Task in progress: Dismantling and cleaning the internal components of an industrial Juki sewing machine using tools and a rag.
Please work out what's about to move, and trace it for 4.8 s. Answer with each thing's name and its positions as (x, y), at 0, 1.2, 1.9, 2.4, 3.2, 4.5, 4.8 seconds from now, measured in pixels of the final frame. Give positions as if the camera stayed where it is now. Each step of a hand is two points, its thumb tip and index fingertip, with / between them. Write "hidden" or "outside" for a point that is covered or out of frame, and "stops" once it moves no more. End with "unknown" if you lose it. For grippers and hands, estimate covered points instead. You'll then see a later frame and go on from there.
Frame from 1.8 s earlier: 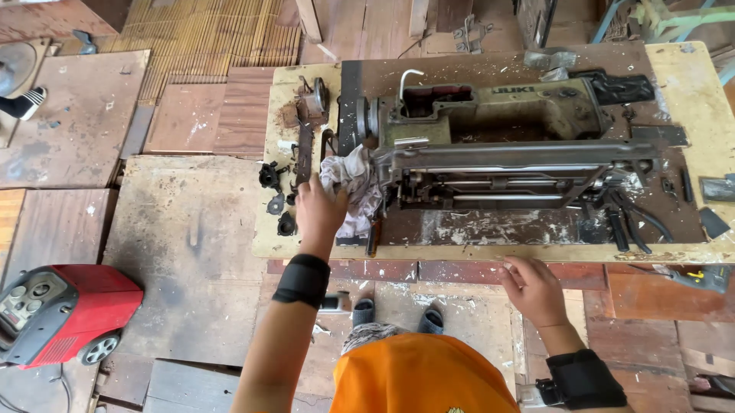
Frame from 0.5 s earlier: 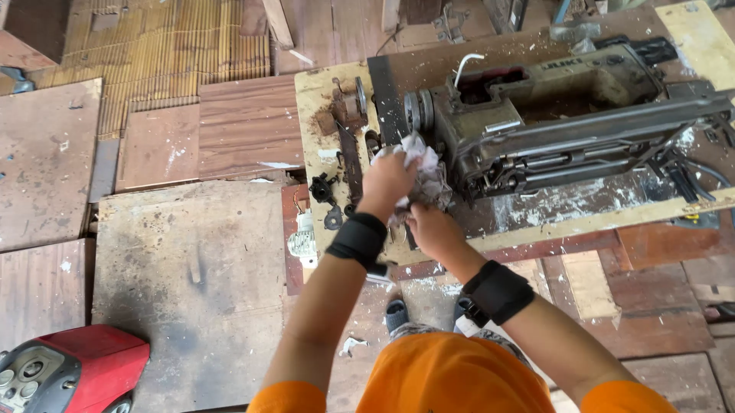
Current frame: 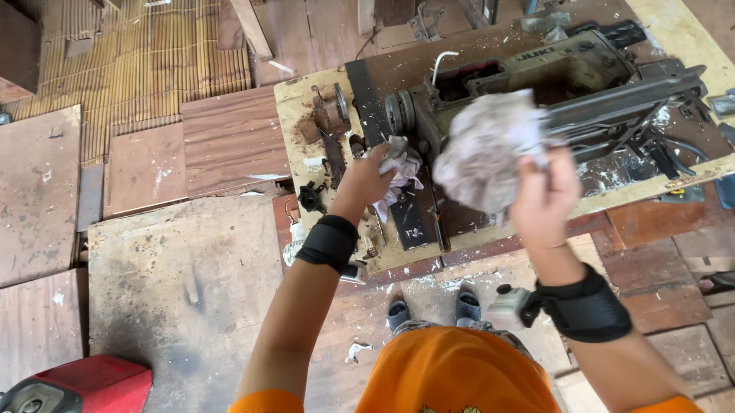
grease-stained white rag: (488, 151) (516, 116) (508, 123) (628, 128) (517, 166) (559, 177) (512, 195)
crumpled pale lilac rag: (397, 174) (375, 160) stops
left hand: (394, 170)/(387, 143) (485, 82)/(475, 86) (482, 77)/(474, 86) (499, 82)/(487, 83) (503, 89)/(489, 99) (482, 100)/(472, 109) (473, 101)/(464, 112)
right hand: (529, 160)/(527, 160) (493, 138)/(500, 114) (502, 155)/(505, 137) (651, 132)/(645, 134) (505, 158)/(525, 138) (548, 185)/(558, 165) (506, 198)/(507, 184)

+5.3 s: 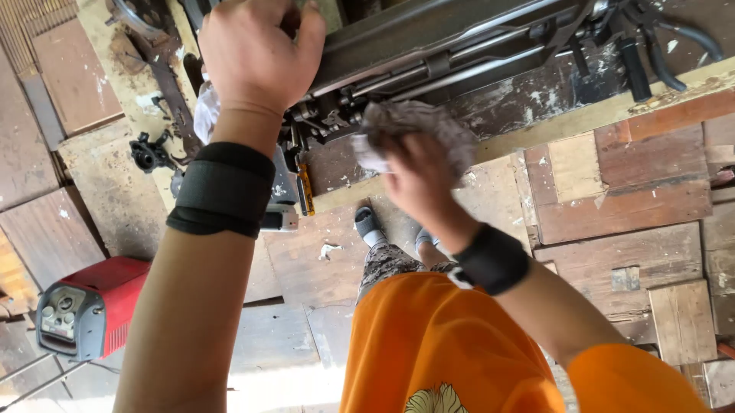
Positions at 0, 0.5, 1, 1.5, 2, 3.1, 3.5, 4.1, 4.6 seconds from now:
grease-stained white rag: (413, 138) (421, 133) (445, 138) stops
wooden-handled wire brush: hidden hidden hidden (459, 75) (459, 75) (463, 64) (461, 58) outside outside
left hand: (299, 11)/(294, 24) outside/(293, 14) (300, 0)/(281, 34) (296, 35)/(272, 62) (289, 36)/(269, 54) (296, 47)/(276, 58) (294, 46)/(273, 54) (291, 23)/(272, 43) (328, 17)/(305, 40)
right hand: (381, 157)/(382, 137) (399, 142)/(394, 125) (464, 163)/(458, 126) outside (480, 3)/(460, 34) (490, 38)/(497, 38) (466, 46)/(479, 41) outside outside

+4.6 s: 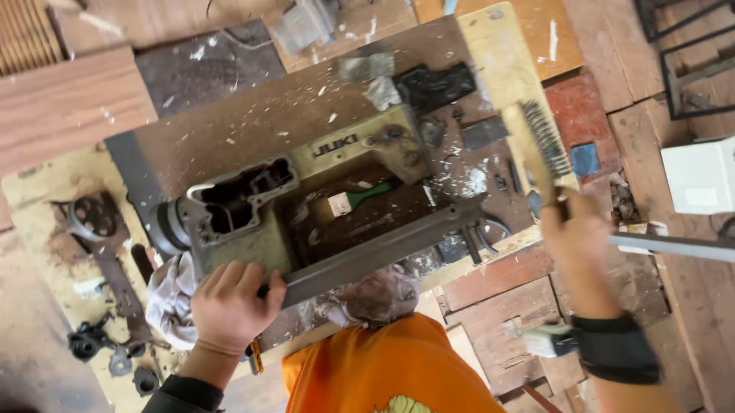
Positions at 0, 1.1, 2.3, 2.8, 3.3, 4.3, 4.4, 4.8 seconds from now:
wooden-handled wire brush: (546, 161) (502, 189) stops
green-handled paintbrush: (356, 198) (356, 198) (350, 209) (315, 139) (441, 304) (362, 337) (335, 345) (343, 328)
left hand: (275, 269)/(257, 286) (255, 270)/(238, 289) (261, 266)/(247, 276) (257, 262)/(243, 275) (258, 237)/(240, 246) (300, 250)/(284, 251) stops
right hand: (552, 205)/(564, 189) (419, 196)/(406, 202) (367, 212)/(373, 208) (358, 168)/(353, 165) (448, 345)/(452, 330) (340, 374)/(350, 367) (333, 377)/(343, 369) (337, 363)/(346, 353)

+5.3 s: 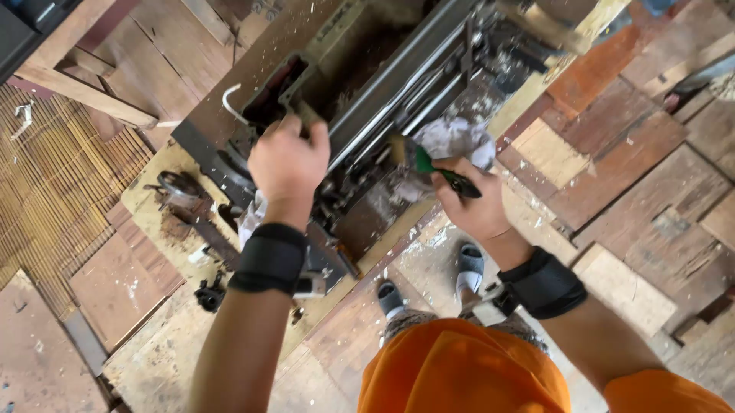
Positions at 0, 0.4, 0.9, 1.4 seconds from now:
green-handled paintbrush: (425, 163) (480, 108) (467, 131) (461, 138)
left hand: (312, 117)/(300, 133) (301, 120)/(293, 138) (293, 129)/(284, 144) (290, 129)/(280, 147)
right hand: (442, 172)/(444, 161) (469, 145)/(470, 134) (473, 151)/(473, 139) (478, 139)/(476, 135)

